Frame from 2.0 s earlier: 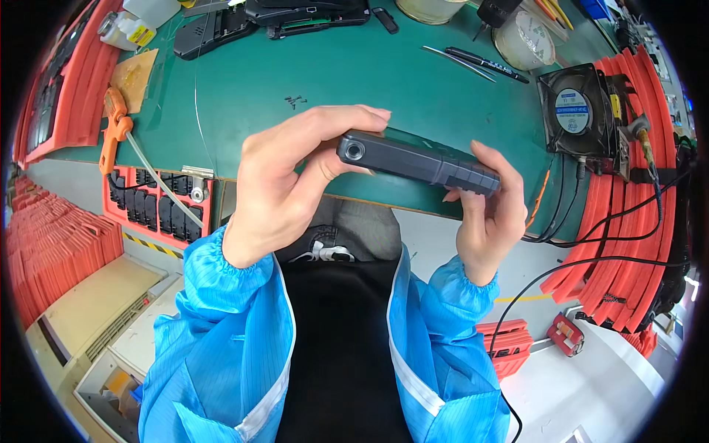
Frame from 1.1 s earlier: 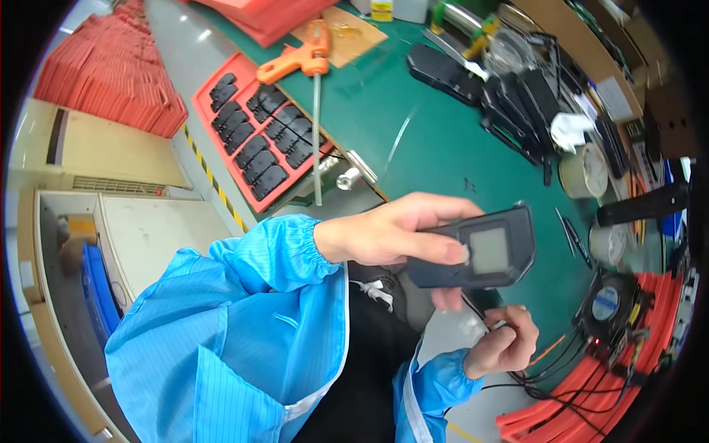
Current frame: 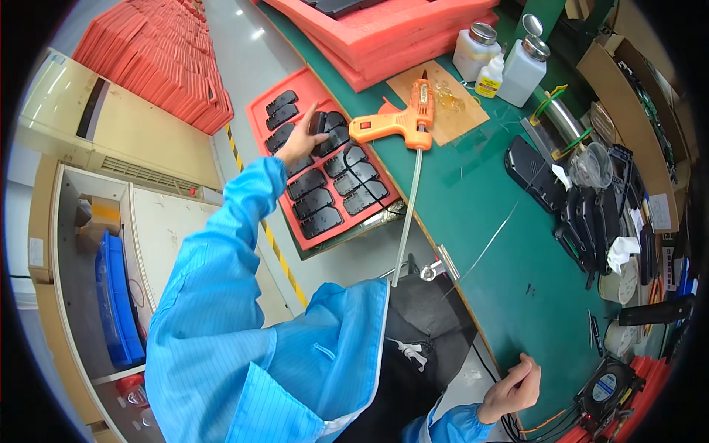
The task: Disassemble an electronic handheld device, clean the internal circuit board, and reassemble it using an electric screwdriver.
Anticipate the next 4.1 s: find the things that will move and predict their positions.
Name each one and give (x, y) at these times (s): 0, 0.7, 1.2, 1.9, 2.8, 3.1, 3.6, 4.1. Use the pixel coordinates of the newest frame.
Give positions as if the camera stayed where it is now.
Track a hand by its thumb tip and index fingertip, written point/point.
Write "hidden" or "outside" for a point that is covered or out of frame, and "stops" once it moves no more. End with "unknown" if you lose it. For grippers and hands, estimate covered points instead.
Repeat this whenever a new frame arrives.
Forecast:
black handheld device with screen: hidden hidden hidden hidden outside outside (542, 300) (533, 354)
black electric screwdriver: (656, 313) (656, 313) (656, 313) (656, 313) (656, 313) (656, 313) (656, 313) (635, 382)
left hand: (328, 136)/(315, 103) (322, 120)/(321, 98) (324, 114)/(318, 96) (338, 123)/(319, 104) (365, 5)/outside (377, 1)/outside (544, 349)/(582, 208) (510, 366)/(557, 338)
right hand: (530, 361)/(523, 359) (534, 356)/(529, 355) (532, 355)/(529, 354) (529, 356)/(527, 356) (523, 339)/(521, 343) (522, 338)/(520, 343) (645, 343)/(657, 351) (653, 362)/(657, 356)

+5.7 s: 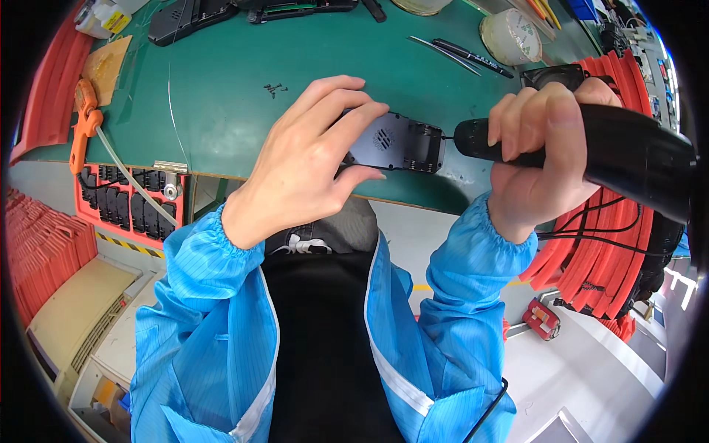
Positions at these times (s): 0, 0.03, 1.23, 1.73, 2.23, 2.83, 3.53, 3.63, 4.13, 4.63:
black electric screwdriver: (576, 146) (576, 144) (569, 207) (560, 211) (559, 207) (555, 145) (532, 103) (531, 98) (535, 109) (527, 171)
left hand: (366, 173)/(383, 111) (365, 173)/(383, 111) (316, 115)/(324, 80) (366, 175)/(392, 112) (367, 170)/(391, 110) (328, 112)/(329, 96) (377, 170)/(385, 109) (378, 170)/(382, 113) (377, 167)/(385, 109) (337, 123)/(335, 102)
right hand: (571, 98)/(577, 75) (567, 93)/(576, 75) (589, 193)/(605, 138) (563, 191)/(581, 165) (567, 166)/(585, 142) (601, 136)/(604, 52) (511, 43)/outside (506, 38)/outside (526, 46)/(532, 9) (619, 203)/(625, 103)

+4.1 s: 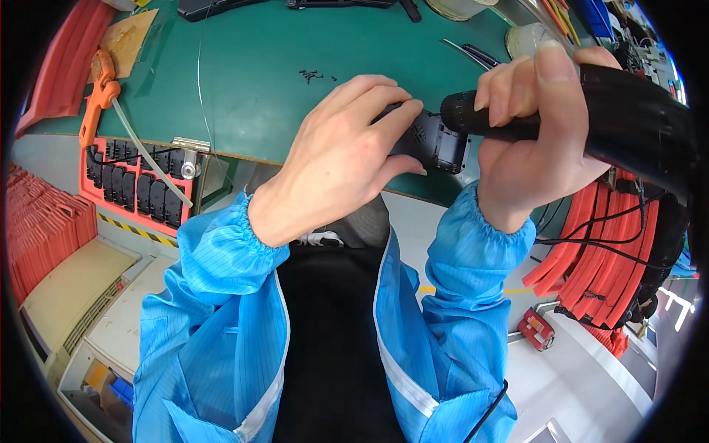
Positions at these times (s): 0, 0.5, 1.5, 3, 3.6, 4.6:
black electric screwdriver: (574, 119) (568, 169) (554, 193) (557, 149) (514, 70) (542, 138)
left hand: (401, 162)/(415, 106) (366, 116)/(369, 94) (393, 170)/(425, 109) (349, 104)/(350, 92) (382, 164)/(400, 124) (364, 114)/(365, 98)
right hand: (567, 65)/(572, 33) (632, 205)/(641, 121) (577, 187)/(596, 100) (627, 154)/(612, 66) (515, 31)/outside (657, 165)/(640, 50)

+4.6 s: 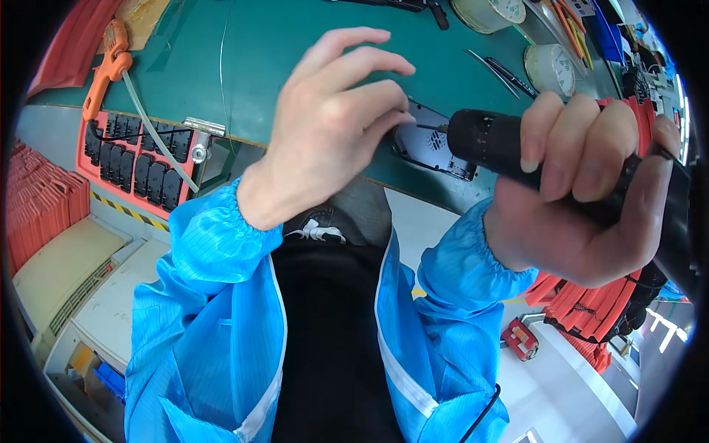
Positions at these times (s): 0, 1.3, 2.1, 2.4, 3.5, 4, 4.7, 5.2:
black handheld device with screen: (433, 142) (434, 135) (440, 145) (430, 155) (370, 94) (344, 98) (367, 97) (397, 106)
black electric screwdriver: (582, 168) (573, 207) (605, 53) (592, 28) stops
green battery test plug with wires: hidden hidden hidden hidden hidden (360, 265) (368, 147) (367, 174)
left hand: (390, 115)/(395, 99) (403, 164)/(436, 120) (398, 171)/(446, 107) (408, 176)/(467, 95) (325, 36)/(408, 60) (270, 32)/(391, 55) (299, 59)/(387, 56) (370, 128)/(408, 77)
right hand: (661, 199)/(664, 108) (584, 142)/(603, 99) (574, 17)/(606, 39) (410, 305)/(389, 283) (377, 145)/(367, 130) (361, 297)/(361, 252) (355, 174)/(379, 152) (363, 191)/(379, 161)

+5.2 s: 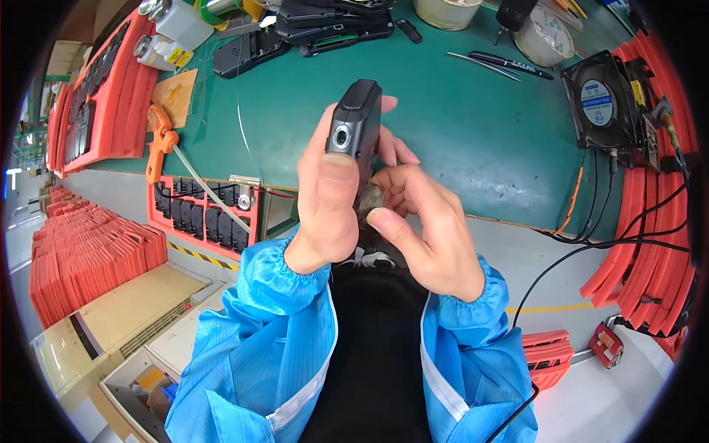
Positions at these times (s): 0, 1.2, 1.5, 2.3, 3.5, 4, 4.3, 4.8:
black handheld device with screen: (357, 138) (444, 162) (444, 159) (398, 208) (399, 146) (414, 144) (422, 163) (422, 159)
right hand: (368, 216)/(381, 186) (440, 188)/(416, 167) (438, 180)/(415, 164) (378, 252)/(392, 202) (426, 218)/(430, 194) (447, 207)/(453, 186) (463, 180)/(476, 161) (483, 144)/(479, 120)

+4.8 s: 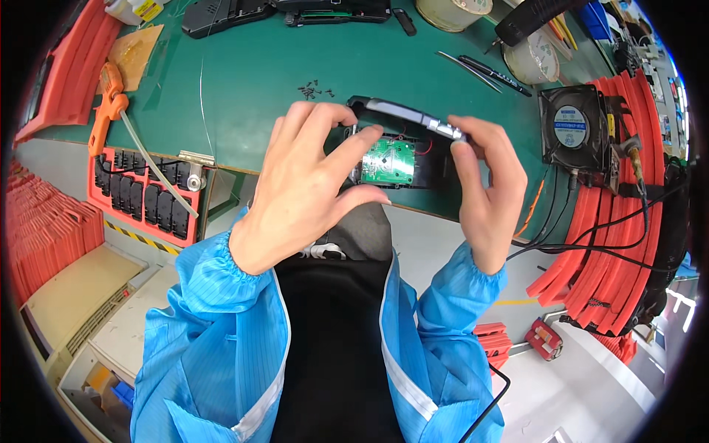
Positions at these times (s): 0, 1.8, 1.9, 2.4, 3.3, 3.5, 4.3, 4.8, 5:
black handheld device with screen: (399, 153) (386, 151) (385, 151) (384, 154) (388, 149) (388, 149) (401, 147) (401, 150) (393, 148)
black electric screwdriver: (534, 18) (476, 110) (475, 111) (493, 114) (520, 216) (515, 208) (518, 215) (492, 215) (526, 173)
left hand: (368, 194)/(377, 130) (369, 190)/(372, 126) (369, 190)/(373, 126) (372, 187)/(375, 129) (300, 116)/(303, 101) (343, 158)/(351, 121) (381, 187)/(383, 131) (372, 170)/(376, 151) (314, 130)/(314, 118)
right hand: (459, 146)/(459, 122) (500, 73)/outside (497, 72)/outside (425, 58)/(476, 24) (532, 195)/(580, 105) (521, 189)/(567, 108) (480, 156)/(540, 120) (587, 225)/(621, 149) (578, 165)/(596, 101)

